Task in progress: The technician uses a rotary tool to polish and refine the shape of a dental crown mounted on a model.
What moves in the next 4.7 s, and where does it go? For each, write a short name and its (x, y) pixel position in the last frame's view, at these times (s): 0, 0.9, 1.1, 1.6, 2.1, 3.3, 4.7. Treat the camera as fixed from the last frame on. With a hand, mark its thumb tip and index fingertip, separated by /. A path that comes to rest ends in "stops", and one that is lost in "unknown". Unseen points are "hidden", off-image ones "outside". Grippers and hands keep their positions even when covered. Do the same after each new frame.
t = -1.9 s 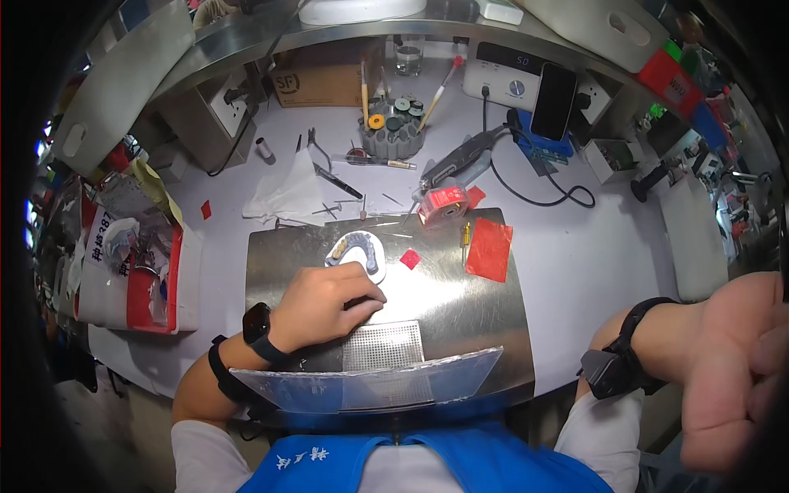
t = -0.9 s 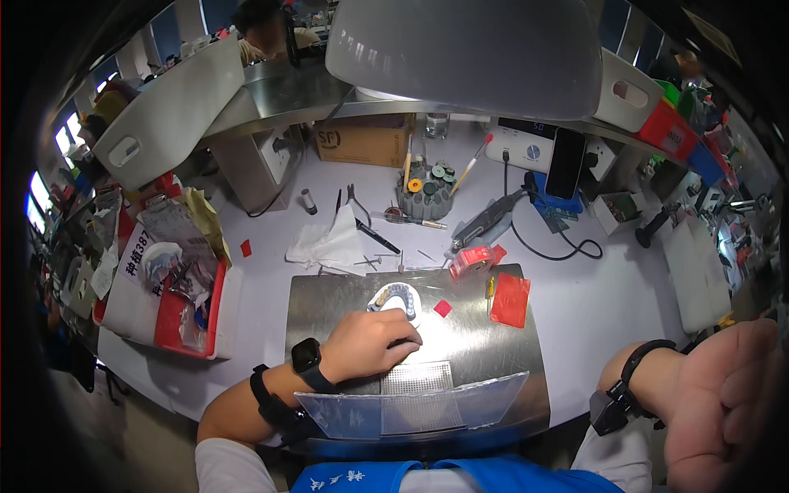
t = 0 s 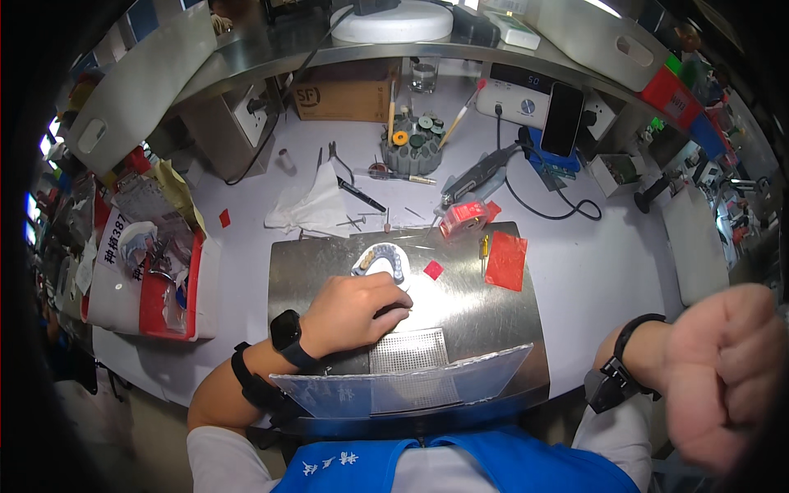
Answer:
ivory dental crown: hidden hidden (442, 272) (445, 278) (438, 294) (430, 301) (431, 297)
small metal abutment: hidden (414, 280) (416, 283) (422, 291) (426, 300) hidden hidden
left hand: (408, 315)/(409, 306) (406, 293)/(401, 275) (408, 295)/(400, 273) (408, 303)/(403, 283) (418, 313)/(414, 290) (414, 309)/(420, 278) (419, 307)/(423, 276)

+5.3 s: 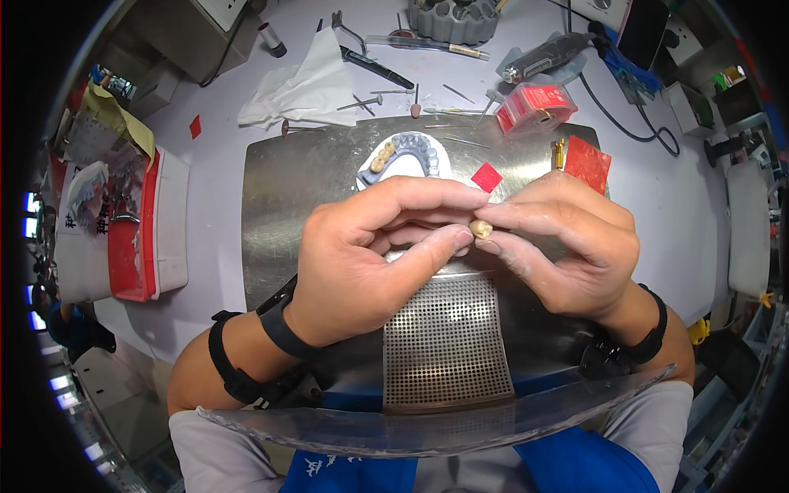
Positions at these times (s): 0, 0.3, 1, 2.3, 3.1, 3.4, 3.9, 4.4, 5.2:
ivory dental crown: (481, 228) (480, 230) (479, 233) (485, 228) (486, 228) (493, 233) (422, 209) hidden hidden
right hand: (490, 237)/(491, 215) (489, 238)/(487, 214) (491, 243)/(484, 213) (491, 237)/(493, 216) (490, 238)/(495, 215) (488, 246)/(494, 219) (445, 234)/(455, 211) (439, 212)/(427, 192) (558, 69)/(549, 35)

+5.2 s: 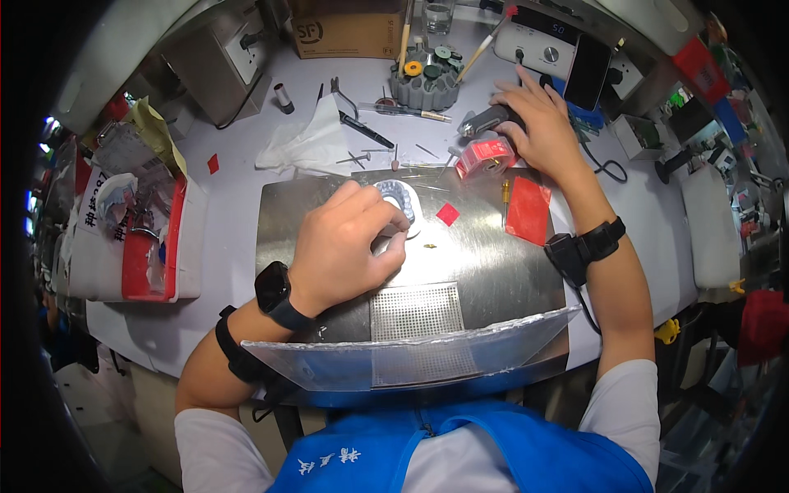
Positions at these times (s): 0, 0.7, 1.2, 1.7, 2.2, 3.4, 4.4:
gray rotary handpiece: (499, 116) (498, 167) (457, 182) (484, 173) (490, 173) (462, 194) (419, 199)
thin metal bur: hidden (431, 130) (410, 139) (391, 148) (380, 169) hidden hidden
thin metal bur: hidden hidden hidden hidden hidden (365, 156) (317, 171)
left hand: (396, 234)/(399, 229) (407, 248)/(410, 217) (435, 86)/(446, 130) (381, 156)/(379, 95) (361, 188)/(373, 152) (336, 152)/(350, 140) (346, 190)/(367, 176)
right hand: (508, 122)/(500, 95) (481, 192)/(492, 155) (449, 211)/(451, 176) (491, 195)/(487, 160) (507, 192)/(498, 161) (457, 215)/(454, 185) (433, 234)/(432, 208)

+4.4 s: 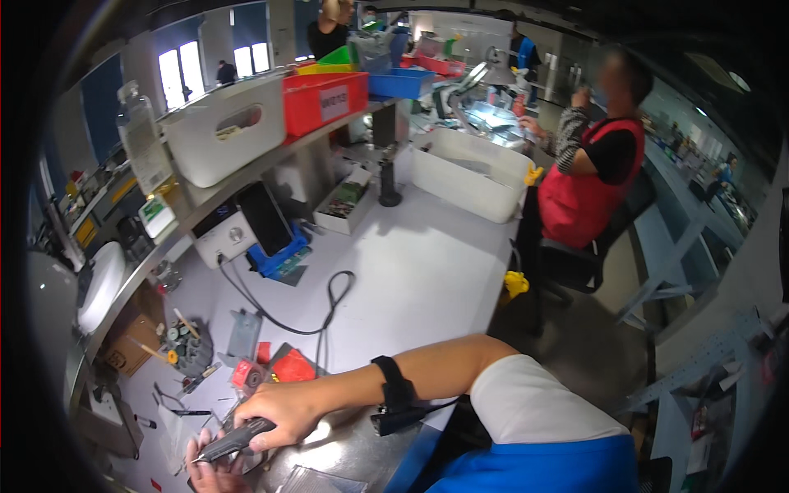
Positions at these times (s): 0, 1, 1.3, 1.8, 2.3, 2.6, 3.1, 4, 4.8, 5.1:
ivory dental crown: (262, 465) (262, 465) (262, 465) (253, 459) (243, 452) (237, 447) (244, 456) (263, 460) stops
gray rotary handpiece: (243, 435) (271, 393) (271, 360) (276, 361) (257, 369) (273, 397) (282, 426) (297, 437) stops
thin metal bur: (189, 463) (228, 428) (242, 416) (250, 413) (218, 405) (224, 422) (237, 445) (253, 459) hidden hidden
left hand: (212, 459)/(214, 442) (244, 465)/(223, 454) (271, 472)/(260, 465) (275, 469)/(267, 461) (268, 465)/(260, 456) (242, 455)/(237, 440) (249, 462)/(241, 444) (264, 467)/(259, 453) stops
right hand: (263, 450)/(253, 434) (246, 421)/(235, 417) (253, 379)/(252, 366) (256, 392)/(255, 382) (233, 380)/(232, 381) (252, 417)/(240, 395) (274, 449)/(253, 431) (270, 459)/(269, 450) (269, 453)/(269, 451) (269, 452)/(269, 450)

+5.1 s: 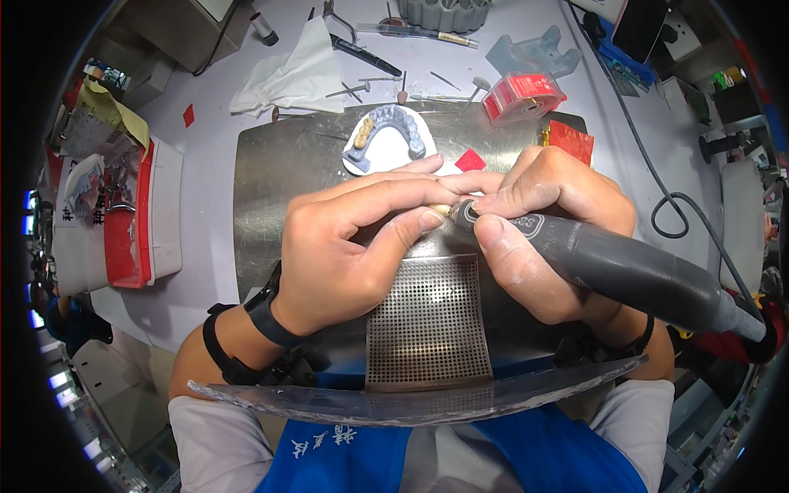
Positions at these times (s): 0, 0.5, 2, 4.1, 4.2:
gray rotary handpiece: (604, 264) (614, 258) (540, 234) (532, 237) (532, 237)
left hand: (424, 217)/(443, 197) (421, 218)/(443, 198) (402, 212)/(407, 195) (391, 210)/(397, 196) (388, 210)/(396, 196)
right hand: (497, 223)/(501, 222) (493, 228)/(496, 223) (457, 235)/(478, 217) (451, 238)/(468, 220) (451, 239)/(469, 221)

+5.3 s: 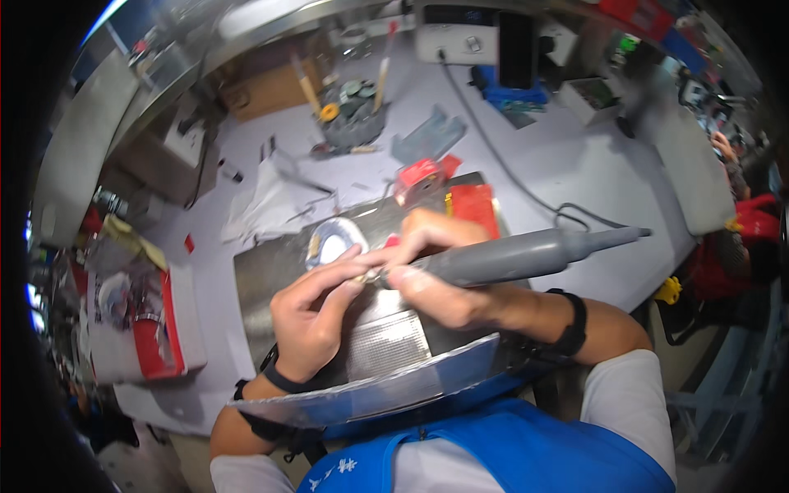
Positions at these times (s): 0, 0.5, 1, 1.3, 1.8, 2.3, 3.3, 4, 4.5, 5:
gray rotary handpiece: (499, 260) (491, 285) (485, 290) (476, 285) (476, 276) (477, 273) (459, 271) stops
right hand: (400, 274)/(404, 276) (404, 291)/(409, 285) (395, 283)/(399, 280) (385, 291)/(386, 278) (394, 278)/(396, 276) (392, 281)/(394, 276) (391, 276)/(401, 268) stops

